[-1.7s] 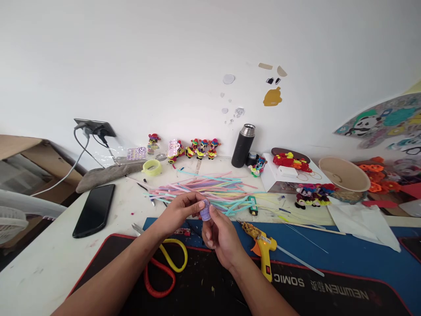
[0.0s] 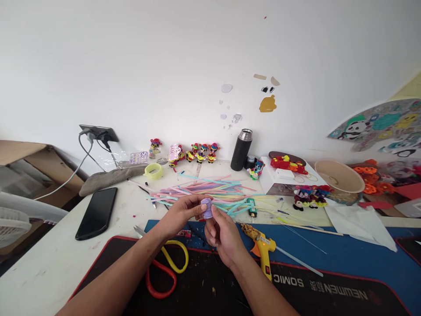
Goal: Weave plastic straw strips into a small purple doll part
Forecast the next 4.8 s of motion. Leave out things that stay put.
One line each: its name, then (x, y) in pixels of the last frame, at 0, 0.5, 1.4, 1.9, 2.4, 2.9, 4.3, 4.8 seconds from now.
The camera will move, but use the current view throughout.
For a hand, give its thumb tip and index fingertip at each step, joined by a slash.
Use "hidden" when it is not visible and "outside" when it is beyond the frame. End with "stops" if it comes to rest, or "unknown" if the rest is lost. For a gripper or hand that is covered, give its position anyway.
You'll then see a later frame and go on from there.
small purple woven doll part: (207, 208) (207, 208) (207, 208) (207, 209) (204, 211) (205, 211) (200, 217) (200, 213)
left hand: (209, 206)/(213, 202) (207, 207)/(212, 200) (210, 208)/(212, 203) (211, 208)/(212, 204) (210, 211)/(208, 210) (211, 212)/(208, 209) (209, 204)/(207, 213) (202, 193)/(200, 199)
right hand: (214, 202)/(209, 219) (212, 202)/(209, 218) (212, 203)/(210, 219) (212, 203)/(209, 219) (208, 205)/(207, 221) (208, 205)/(207, 220) (203, 208)/(202, 222) (204, 208)/(205, 225)

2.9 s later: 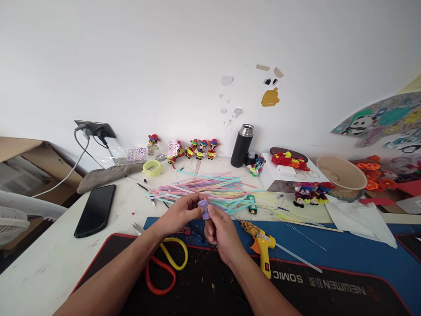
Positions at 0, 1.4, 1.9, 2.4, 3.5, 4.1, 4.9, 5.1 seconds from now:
left hand: (210, 210)/(208, 207) (208, 203)/(206, 211) (201, 191)/(199, 197) (196, 193)/(197, 195) (203, 195)/(194, 209) (195, 187)/(197, 183) (196, 190)/(201, 191) (205, 219)/(210, 192)

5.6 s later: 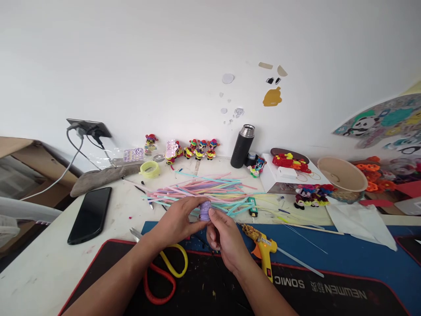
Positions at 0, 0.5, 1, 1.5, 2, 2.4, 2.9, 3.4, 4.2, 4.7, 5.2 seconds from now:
small purple woven doll part: (205, 212) (205, 209) (205, 209) (208, 207) (206, 210) (206, 211) (203, 213) (201, 217) (198, 217) (200, 216) (201, 215)
left hand: (207, 220)/(210, 201) (203, 215)/(208, 199) (204, 214)/(208, 199) (204, 218)/(212, 193) (206, 208)/(209, 199) (206, 208)/(210, 197) (207, 207)/(212, 201) (207, 208)/(204, 207) (180, 181)/(180, 187) (187, 188)/(179, 198) (197, 198)/(204, 195)
right hand: (210, 208)/(211, 225) (204, 212)/(202, 217) (204, 213)/(205, 219) (207, 211)/(205, 218) (204, 214)/(202, 217) (203, 214)/(202, 217) (198, 215)/(198, 217) (196, 218)/(199, 222) stops

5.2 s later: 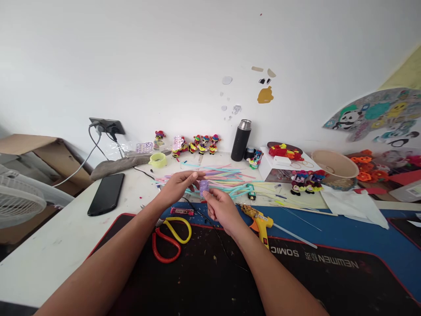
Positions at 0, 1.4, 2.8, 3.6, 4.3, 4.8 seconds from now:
small purple woven doll part: (204, 187) (195, 178) (199, 202) stops
long pink craft strip: hidden hidden hidden hidden (195, 137) (164, 124)
left hand: (201, 173)/(207, 176) (200, 186)/(202, 174) (197, 180)/(196, 180) (204, 178)/(205, 178) (196, 142)/(195, 149) (174, 131)/(174, 134)
right hand: (202, 190)/(203, 197) (215, 179)/(212, 186) (211, 182)/(209, 190) (211, 185)/(205, 185) (207, 185)/(207, 200) (204, 193)/(200, 187)

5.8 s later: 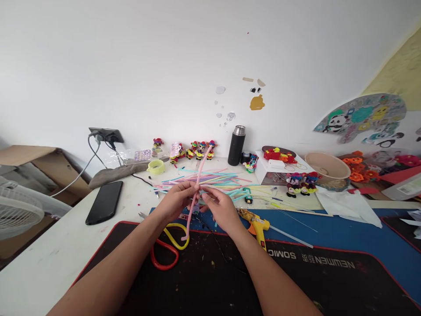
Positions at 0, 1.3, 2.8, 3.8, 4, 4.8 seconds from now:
small purple woven doll part: (196, 208) hidden (197, 201) (201, 188) stops
long pink craft strip: (195, 193) (212, 237) (222, 242) (224, 240) (224, 240) (224, 237)
left hand: (202, 186)/(198, 192) (195, 181)/(193, 186) (198, 209)/(201, 197) (203, 191)/(201, 185) (201, 189)/(202, 179) (204, 197)/(203, 182)
right hand: (202, 194)/(200, 187) (193, 198)/(186, 216) (201, 193)/(200, 202) (206, 188)/(203, 197) (206, 188)/(204, 197) (205, 189)/(205, 186)

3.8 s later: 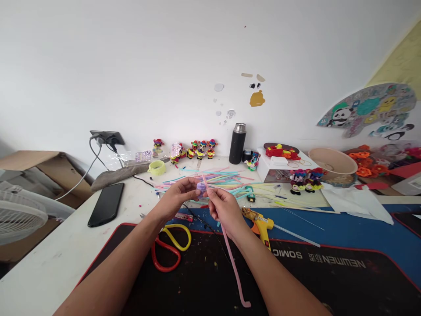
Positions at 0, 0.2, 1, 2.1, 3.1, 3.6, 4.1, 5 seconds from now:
right hand: (206, 187)/(204, 197) (207, 187)/(205, 197) (205, 189)/(206, 186) (200, 196)/(203, 186) (200, 196)/(202, 185) (202, 197)/(204, 185) (207, 189)/(204, 184) (207, 187)/(207, 190)

